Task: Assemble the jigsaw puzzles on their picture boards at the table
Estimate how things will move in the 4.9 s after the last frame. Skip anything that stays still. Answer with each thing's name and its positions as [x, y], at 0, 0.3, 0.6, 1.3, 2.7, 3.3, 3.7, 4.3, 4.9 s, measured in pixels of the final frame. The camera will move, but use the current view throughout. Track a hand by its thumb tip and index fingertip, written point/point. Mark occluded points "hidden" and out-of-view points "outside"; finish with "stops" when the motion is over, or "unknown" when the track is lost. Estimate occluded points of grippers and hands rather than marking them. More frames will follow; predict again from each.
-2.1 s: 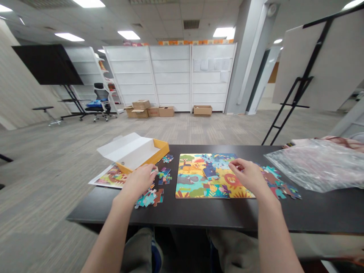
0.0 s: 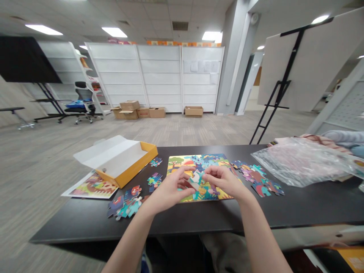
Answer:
teal and white jigsaw piece: [196, 179] [196, 183] [196, 182] [228, 188] [233, 188] [235, 188] [237, 188] [227, 190] [227, 190]
left hand: [196, 192]/[197, 172] [195, 195]/[199, 177] [196, 192]/[197, 177] [229, 198]/[230, 183] [236, 192]/[232, 185] [239, 194]/[234, 187] [238, 194]/[236, 188] [184, 167]/[183, 166] [159, 187]/[160, 173]
right hand: [201, 177]/[205, 181] [200, 177]/[200, 180] [208, 176]/[208, 173] [240, 186]/[236, 185] [240, 184]/[235, 185] [241, 184]/[236, 185] [240, 184]/[235, 185] [243, 176]/[240, 179] [227, 172]/[225, 174]

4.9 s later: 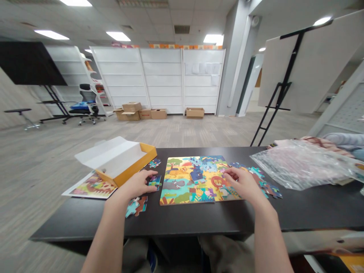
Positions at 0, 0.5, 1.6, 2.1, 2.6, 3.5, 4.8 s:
dark blue corner jigsaw piece: [197, 174] [197, 174] [197, 174] [197, 174] [198, 178] [197, 178] [194, 186]
teal and navy jigsaw piece: [155, 182] [152, 186] hidden hidden [199, 176] stops
left hand: [156, 188]/[158, 174] [153, 192]/[155, 181] [193, 180]/[193, 174] [194, 181]/[196, 171] [192, 184]/[199, 172] [192, 186]/[193, 169] [199, 201]/[198, 172]
right hand: [224, 174]/[223, 176] [220, 175]/[218, 177] [219, 174]/[218, 178] [224, 175]/[221, 176] [206, 177]/[205, 177] [200, 178]/[197, 171] [195, 174]/[198, 177]

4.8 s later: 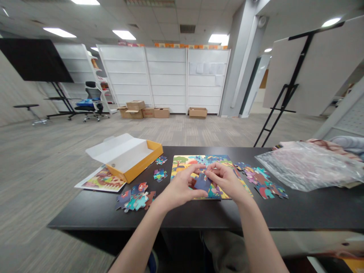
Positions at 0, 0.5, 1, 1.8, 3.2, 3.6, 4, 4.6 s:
dark blue corner jigsaw piece: [202, 182] [205, 177] [205, 176] [201, 171] [178, 157] stops
left hand: [208, 196]/[207, 169] [212, 189]/[206, 166] [213, 188]/[207, 171] [201, 170]/[200, 167] [180, 160]/[180, 155] [177, 159]/[178, 156] [177, 159]/[178, 156] [197, 167]/[198, 163]
right hand: [204, 171]/[206, 174] [207, 168]/[208, 171] [210, 166]/[210, 170] [208, 176]/[207, 170] [219, 166]/[219, 169] [229, 163]/[229, 166] [228, 165]/[227, 168] [234, 164]/[232, 167]

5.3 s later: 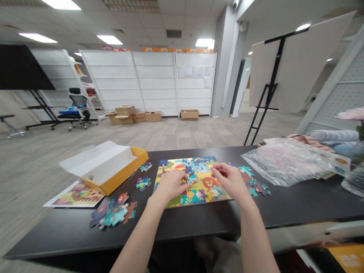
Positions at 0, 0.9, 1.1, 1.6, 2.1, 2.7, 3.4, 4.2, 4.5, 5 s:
brown jigsaw piece: [257, 187] [257, 187] [256, 185] [253, 181] [251, 178] [238, 171] [205, 175] [208, 180] [205, 179] [204, 179]
teal and navy jigsaw piece: [191, 179] [187, 175] [168, 170] [170, 173] [172, 174] [180, 187] hidden hidden hidden hidden
left hand: [190, 183]/[187, 181] [186, 178]/[186, 171] [169, 171]/[169, 168] [167, 176]/[168, 173] [171, 178]/[171, 177] [182, 186]/[181, 187] [180, 181]/[190, 183] [185, 186]/[190, 181] [183, 185]/[188, 183] [183, 185]/[189, 189]
right hand: [212, 169]/[211, 172] [208, 171]/[208, 174] [223, 167]/[223, 169] [252, 170]/[249, 170] [244, 179]/[248, 176] [241, 168]/[240, 167] [208, 172]/[204, 168] [210, 175]/[208, 173] [202, 179]/[200, 179] [201, 178]/[199, 179]

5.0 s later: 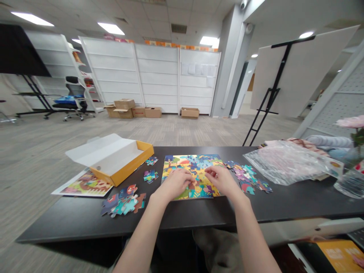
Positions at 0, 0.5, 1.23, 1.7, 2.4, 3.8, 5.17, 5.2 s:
brown jigsaw piece: [210, 175] [215, 176] [214, 173] [211, 170] [205, 172] [175, 172] [177, 179] [177, 179]
left hand: [190, 180]/[195, 184] [198, 201]/[197, 185] [198, 200]/[194, 189] [198, 199]/[192, 191] [196, 199]/[190, 190] [171, 169]/[173, 165] [174, 180]/[173, 181] [174, 180]/[173, 181]
right hand: [207, 174]/[204, 174] [213, 177]/[216, 174] [213, 177]/[214, 169] [213, 167]/[213, 169] [208, 172]/[208, 169] [198, 173]/[199, 176] [198, 178]/[199, 180] [198, 178]/[199, 180]

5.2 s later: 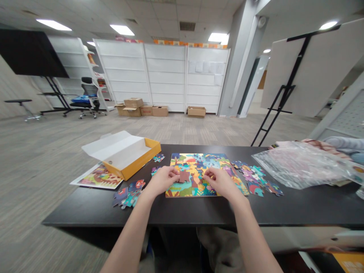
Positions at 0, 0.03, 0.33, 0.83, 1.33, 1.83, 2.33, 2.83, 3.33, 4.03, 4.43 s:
green and blue patterned jigsaw piece: [158, 172] [158, 172] [158, 172] [158, 172] [158, 172] [158, 172] [158, 172] [158, 172] [159, 172] [214, 173] [238, 170]
left hand: [180, 177]/[179, 178] [180, 177]/[179, 178] [179, 174]/[178, 175] [183, 171]/[185, 172] [185, 171]/[186, 172] [191, 179]/[192, 176] [190, 176]/[194, 176] [157, 170]/[160, 167] [154, 176]/[159, 170] [211, 182]/[214, 177] [233, 204]/[231, 198]
right hand: [205, 177]/[205, 179] [205, 177]/[205, 179] [205, 177]/[205, 179] [204, 177]/[204, 180] [201, 183]/[201, 181] [202, 183]/[201, 181] [202, 183]/[201, 181] [202, 183]/[201, 182] [206, 178]/[206, 179] [217, 174]/[220, 167] [240, 174]/[240, 170]

